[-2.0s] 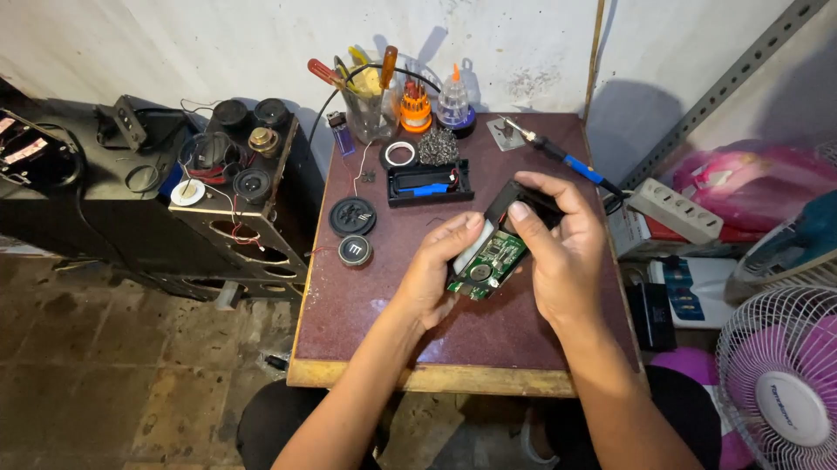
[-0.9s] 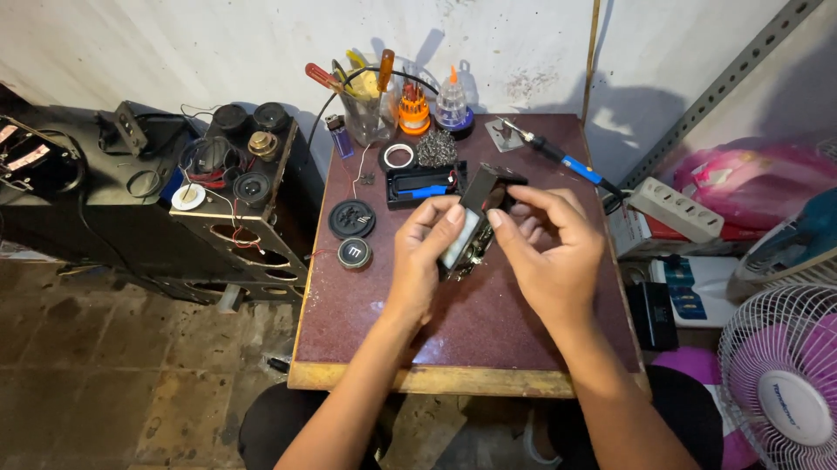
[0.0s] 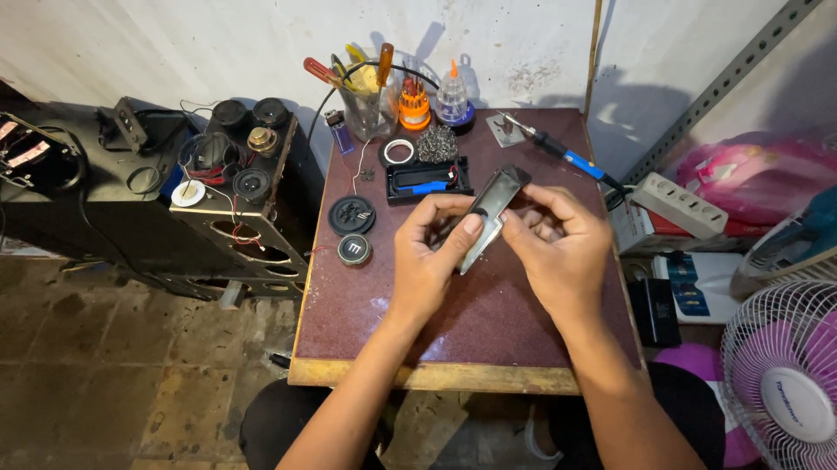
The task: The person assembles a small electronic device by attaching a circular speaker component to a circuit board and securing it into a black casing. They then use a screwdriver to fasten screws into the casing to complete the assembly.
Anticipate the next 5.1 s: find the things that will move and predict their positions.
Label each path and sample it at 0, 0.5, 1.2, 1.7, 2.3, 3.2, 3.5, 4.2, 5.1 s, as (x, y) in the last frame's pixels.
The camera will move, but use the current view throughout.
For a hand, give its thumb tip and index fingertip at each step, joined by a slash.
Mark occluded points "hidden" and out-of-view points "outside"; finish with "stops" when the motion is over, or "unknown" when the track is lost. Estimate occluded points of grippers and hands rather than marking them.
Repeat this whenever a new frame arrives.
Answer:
black speaker casing with green circuit board: (489, 218) (489, 215) (472, 208) (487, 223) (488, 225) (477, 232) stops
left hand: (482, 215)/(477, 198) (482, 220)/(471, 200) (485, 228)/(460, 200) (502, 244)/(484, 205) (502, 250)/(488, 208) (475, 266)/(468, 184) (475, 269)/(476, 190) (477, 272)/(477, 194) (480, 264)/(480, 202)
right hand: (504, 216)/(525, 189) (497, 209)/(513, 183) (535, 187)/(519, 198) (516, 203)/(509, 193) (513, 199)/(513, 194) (501, 261)/(512, 192) (496, 242)/(510, 189) (493, 241)/(508, 191) (515, 226)/(521, 187)

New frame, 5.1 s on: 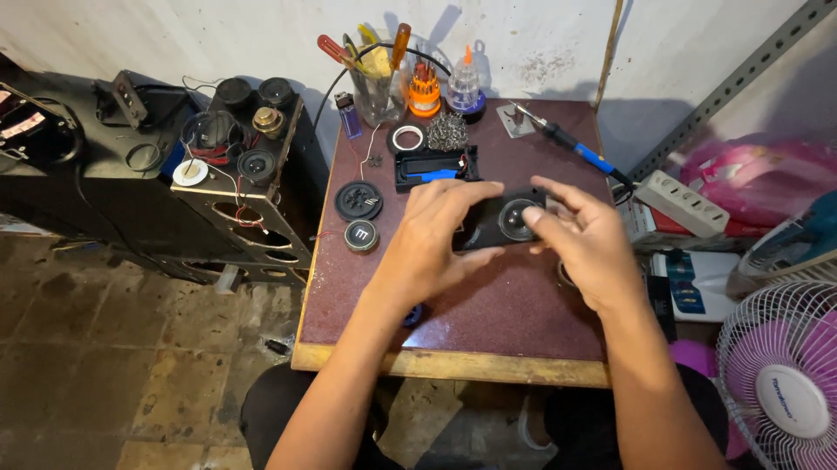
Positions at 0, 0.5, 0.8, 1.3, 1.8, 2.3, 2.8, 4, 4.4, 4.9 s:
black speaker casing with green circuit board: (497, 222) (500, 213) (497, 211) (489, 206) (493, 214) (498, 218) (502, 232) (508, 235) stops
left hand: (493, 254)/(499, 190) (506, 240)/(505, 223) (505, 236)/(504, 219) (502, 232)/(484, 200) (501, 246)/(489, 171) (510, 250)/(498, 174) (514, 266)/(519, 217) (497, 229)/(513, 211) stops
right hand: (529, 217)/(536, 178) (542, 207)/(534, 184) (550, 203)/(534, 179) (550, 209)/(535, 168) (516, 248)/(536, 161) (523, 254)/(536, 179) (530, 236)/(535, 189) (567, 203)/(548, 203) stops

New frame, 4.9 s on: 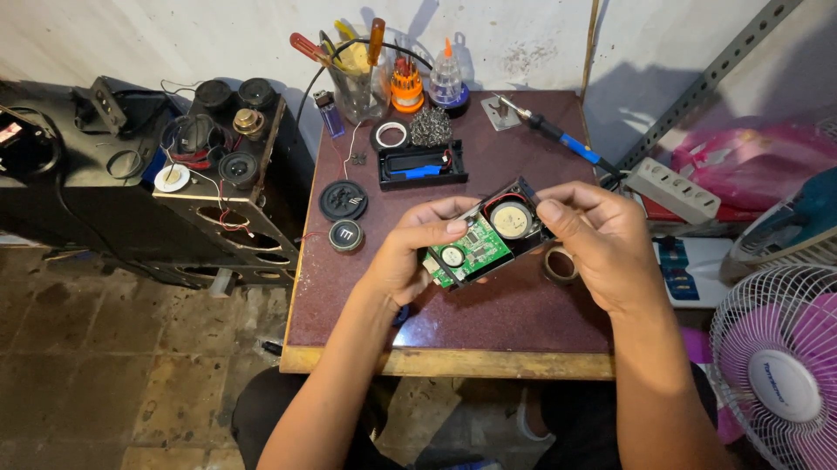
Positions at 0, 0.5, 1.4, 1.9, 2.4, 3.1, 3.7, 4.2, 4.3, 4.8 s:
black speaker casing with green circuit board: (485, 234) (485, 235) (504, 222) (495, 231) (503, 235) (487, 211) (492, 212) (496, 210) (498, 208) (525, 229)
left hand: (469, 230)/(497, 210) (467, 235)/(484, 207) (501, 266)/(494, 180) (486, 218)/(499, 207) (497, 217)/(508, 211) (496, 226)/(485, 195) (505, 237)/(485, 196) (504, 237)/(488, 190) (499, 232)/(489, 183) (508, 235)/(505, 180)
right hand: (541, 200)/(528, 196) (539, 207)/(525, 197) (524, 262)/(536, 173) (545, 188)/(532, 181) (537, 195)/(534, 179) (509, 211)/(525, 188) (506, 213)/(523, 189) (508, 210)/(524, 187) (506, 210)/(530, 185) (518, 211)/(552, 194)

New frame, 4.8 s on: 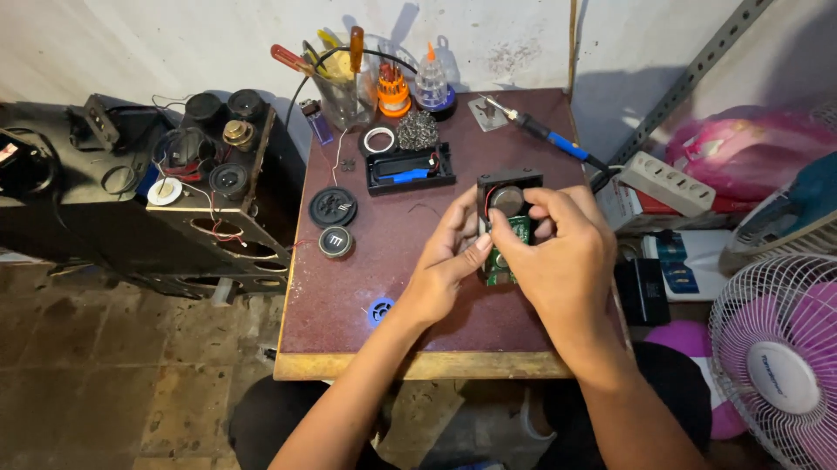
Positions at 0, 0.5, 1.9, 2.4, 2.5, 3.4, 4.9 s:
black speaker casing with green circuit board: (507, 227) (503, 222) (506, 221) (501, 221) (499, 221) (507, 243) (475, 233)
left hand: (490, 234)/(487, 180) (491, 237)/(487, 183) (494, 237)/(491, 183) (491, 228)/(487, 179) (489, 227)/(487, 179) (476, 246)/(499, 192) (463, 278)/(457, 191)
right hand: (500, 210)/(532, 192) (497, 211)/(526, 190) (495, 210)/(509, 205) (497, 206)/(510, 196) (504, 202)/(520, 188) (517, 218)/(541, 193) (500, 276)/(498, 195)

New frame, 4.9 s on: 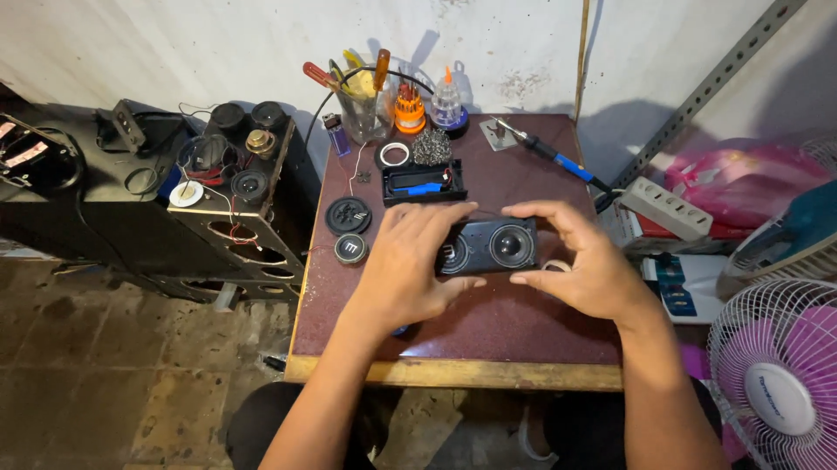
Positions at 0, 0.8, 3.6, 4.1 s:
black speaker casing with green circuit board: (484, 247) (474, 255) (447, 257) (447, 257)
right hand: (511, 287)/(511, 210) (508, 281)/(497, 225) unknown

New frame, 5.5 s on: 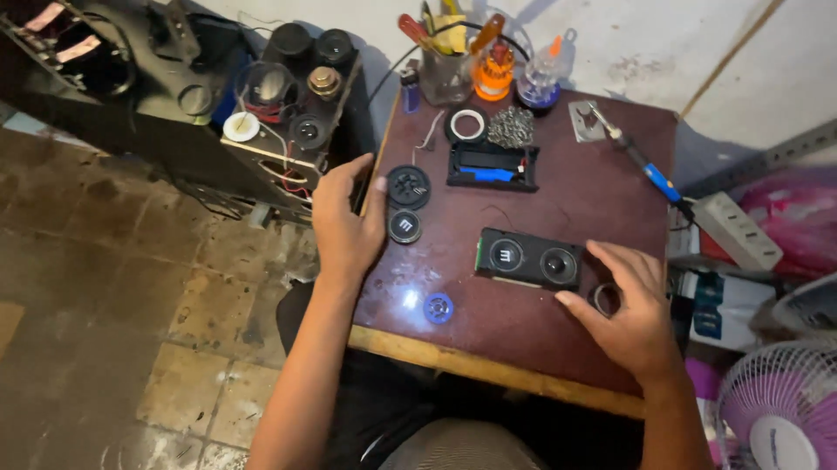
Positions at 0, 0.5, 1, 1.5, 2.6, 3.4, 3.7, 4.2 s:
tiny screw: hidden hidden hidden hidden hidden (464, 193) (497, 217) (527, 245)
left hand: (378, 179)/(370, 154) (370, 185)/(368, 149) (377, 186)/(374, 153) (381, 193)/(378, 157) (386, 193)/(383, 162) (459, 209)/(460, 198) (495, 215)/(497, 209) (523, 243)/(526, 241)
right hand: (564, 288)/(591, 240) (554, 283)/(571, 231) (509, 210)/(508, 200) (429, 187)/(438, 188) (429, 183)/(438, 184) (469, 197)/(468, 196) (497, 219)/(501, 220) (532, 253)/(534, 252)

